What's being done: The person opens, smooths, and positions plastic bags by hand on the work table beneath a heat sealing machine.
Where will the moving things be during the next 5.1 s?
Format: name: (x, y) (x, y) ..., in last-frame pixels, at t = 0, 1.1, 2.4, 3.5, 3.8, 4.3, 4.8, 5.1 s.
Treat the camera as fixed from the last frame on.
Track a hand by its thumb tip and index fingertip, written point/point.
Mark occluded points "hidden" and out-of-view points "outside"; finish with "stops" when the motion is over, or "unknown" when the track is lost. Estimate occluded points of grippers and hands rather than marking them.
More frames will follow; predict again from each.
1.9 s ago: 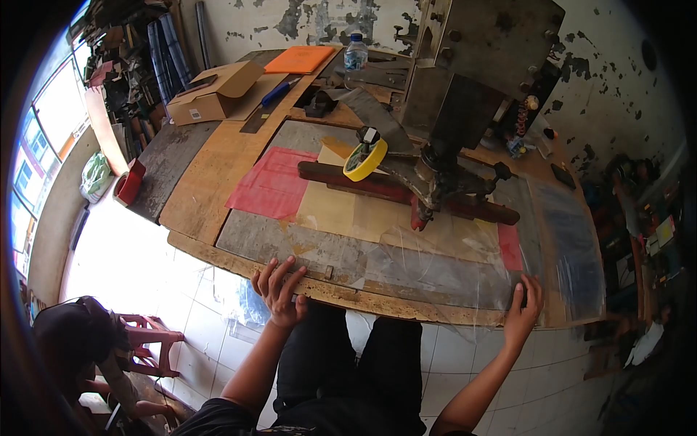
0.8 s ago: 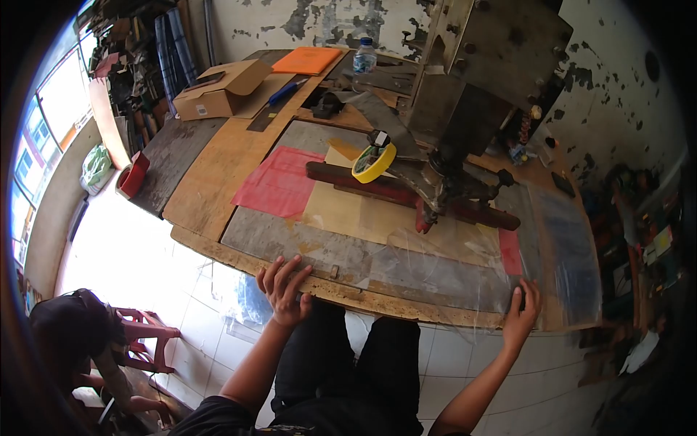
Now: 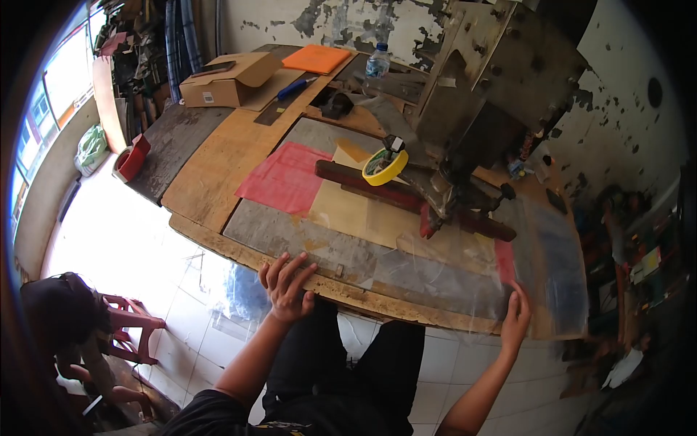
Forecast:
clear plastic bag: (438, 281) (418, 307) (403, 305) (386, 344) (395, 351) (377, 353) (391, 343) (377, 342)
left hand: (313, 287)/(312, 266) (362, 272)/(346, 243) (354, 235)/(346, 216) (413, 380)/(425, 329) (404, 363)/(398, 353) (375, 371)/(364, 350) (354, 357)/(341, 335) (366, 330)/(370, 324)
right hand: (513, 293)/(514, 283) (495, 327)/(494, 323) (481, 300)/(477, 302) (440, 339)/(449, 336) (442, 371)/(438, 337) (424, 366)/(418, 353) (442, 363)/(446, 350) (428, 369)/(431, 356)

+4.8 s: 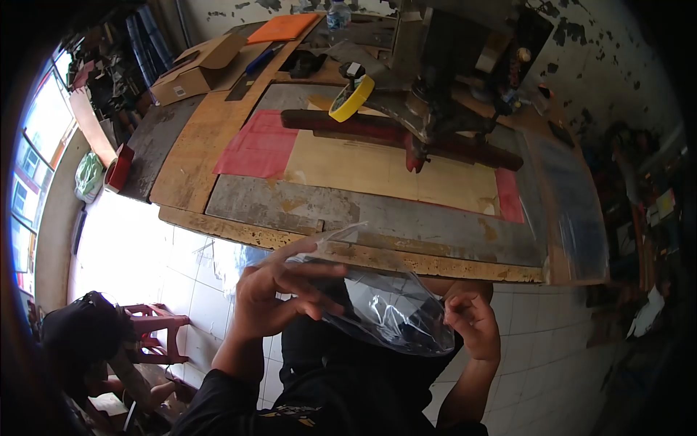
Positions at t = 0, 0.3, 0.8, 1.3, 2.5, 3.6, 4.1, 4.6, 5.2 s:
clear plastic bag: (381, 300) (367, 301) (355, 300) (370, 323) (390, 306) (410, 275) (404, 270) (411, 267) (391, 277)
left hand: (325, 319)/(310, 295) (338, 287)/(341, 279) (386, 316)/(385, 308) (390, 313)/(393, 303) (323, 297)/(302, 289) (342, 235)/(333, 224) (347, 220)/(339, 219) (351, 223)/(345, 200) (355, 234)/(352, 212)
right hand: (448, 319)/(450, 304) (433, 327)/(435, 312) (389, 324)/(392, 278) (393, 324)/(399, 296) (467, 275)/(467, 273) (492, 226)/(486, 227) (494, 225)/(488, 226) (488, 231)/(492, 213) (400, 243)/(406, 237)

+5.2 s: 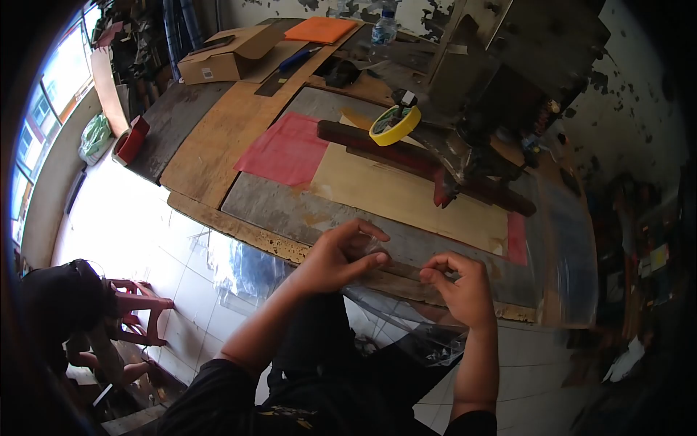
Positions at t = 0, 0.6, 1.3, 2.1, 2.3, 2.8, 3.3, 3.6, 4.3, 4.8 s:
clear plastic bag: (408, 305) (402, 309) (402, 308) (402, 308) (403, 308) (404, 309) (416, 311) (423, 314) (438, 307) (436, 313)
left hand: (380, 259)/(380, 238) (383, 259)/(380, 245) (382, 263)/(390, 237) (382, 263)/(389, 242) (380, 262)/(389, 244) (377, 252)/(385, 240) (364, 236)/(371, 224) (354, 232)/(360, 220) (352, 236)/(356, 220) (346, 235)/(350, 220)
right hand: (421, 275)/(426, 269) (413, 280)/(422, 267) (407, 279)/(414, 254) (402, 264)/(414, 266) (402, 265)/(413, 266) (432, 286)/(447, 284) (497, 310)/(500, 308) (503, 314)/(506, 310) (524, 299)/(522, 294) (526, 298)/(529, 293)

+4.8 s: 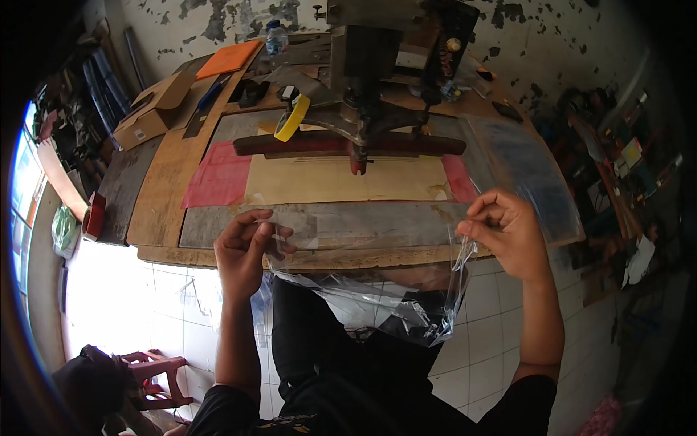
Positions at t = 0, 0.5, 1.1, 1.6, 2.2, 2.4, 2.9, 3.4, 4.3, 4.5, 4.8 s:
clear plastic bag: (368, 268) (367, 264) (379, 263) (378, 255) (371, 246) (371, 247) (369, 245) (374, 238) stops
left hand: (266, 225)/(269, 212) (264, 222)/(267, 212) (289, 209)/(299, 208) (290, 189)/(292, 193) (295, 178)/(294, 174) (292, 183)/(292, 180) (294, 185)/(295, 177) (298, 179)/(300, 168) stops
right hand: (462, 225)/(465, 219) (464, 228)/(474, 214) (455, 200)/(460, 191) (437, 184)/(443, 176) (416, 181)/(419, 176) (414, 180)/(416, 175) (426, 186)/(416, 176) (429, 173)/(416, 164) stops

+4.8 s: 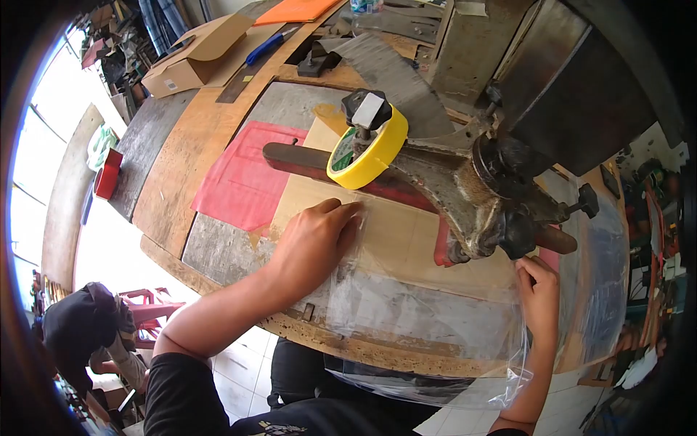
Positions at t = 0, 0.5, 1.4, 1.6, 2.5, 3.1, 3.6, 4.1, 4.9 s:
left hand: (349, 225)/(360, 204) (351, 225)/(360, 205) (356, 227)/(359, 212) (351, 240)/(351, 223) (249, 270)/(249, 265) (249, 270)/(247, 265) unknown
right hand: (522, 270)/(515, 245) (522, 270)/(515, 246) (523, 267)/(518, 248) (526, 277)/(521, 261) (539, 332)/(545, 324) stops

